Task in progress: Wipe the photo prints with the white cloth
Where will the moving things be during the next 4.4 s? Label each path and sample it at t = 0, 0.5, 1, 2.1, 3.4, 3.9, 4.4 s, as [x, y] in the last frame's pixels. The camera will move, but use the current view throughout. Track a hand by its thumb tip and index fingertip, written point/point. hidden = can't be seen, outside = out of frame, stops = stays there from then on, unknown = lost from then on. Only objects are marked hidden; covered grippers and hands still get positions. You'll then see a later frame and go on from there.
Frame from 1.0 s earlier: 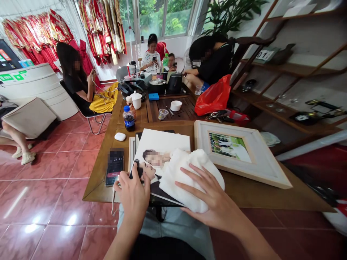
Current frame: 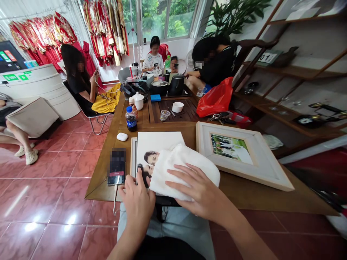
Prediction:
white cloth: [184, 172] [187, 168] [188, 171] [177, 172] [184, 163] [175, 169] [175, 168]
left hand: [142, 183]/[139, 172] [145, 183]/[150, 166] [146, 183]/[150, 166] [149, 186]/[148, 165] [148, 183]/[149, 164] [148, 183]/[150, 167] [148, 180]/[149, 167]
right hand: [176, 194]/[165, 184] [178, 183]/[166, 170] [174, 186]/[164, 175] [155, 190]/[150, 174] [166, 173]/[158, 161] [160, 181]/[150, 172] [157, 179]/[150, 163]

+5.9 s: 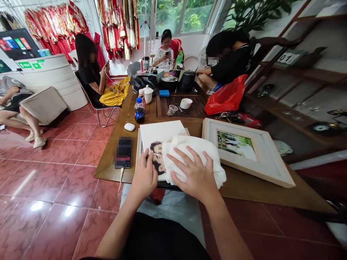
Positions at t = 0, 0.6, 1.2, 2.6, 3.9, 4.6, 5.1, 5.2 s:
white cloth: [194, 160] [197, 160] [182, 161] [184, 151] [191, 146] [189, 148] [190, 159] [192, 160]
right hand: [171, 170]/[167, 156] [177, 167]/[171, 155] [161, 169]/[155, 157] [165, 156]/[159, 146] [174, 152]/[166, 142] [172, 159]/[162, 148] [174, 172]/[164, 159] [175, 175]/[165, 162]

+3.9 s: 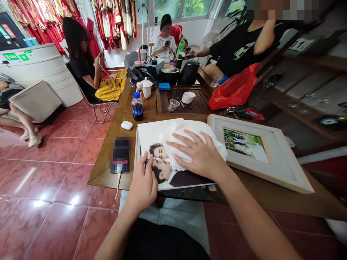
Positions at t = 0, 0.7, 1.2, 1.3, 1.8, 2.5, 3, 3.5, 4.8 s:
white cloth: [195, 147] [194, 150] [195, 163] [197, 165] [196, 142] [205, 156] [190, 132] [200, 164] [186, 160]
right hand: [176, 154]/[167, 143] [173, 162]/[163, 150] [176, 177]/[165, 163] [178, 181]/[166, 166] [177, 152]/[169, 140] [184, 166]/[174, 153] [173, 140]/[167, 129] [184, 180]/[171, 165] [172, 175]/[159, 164]

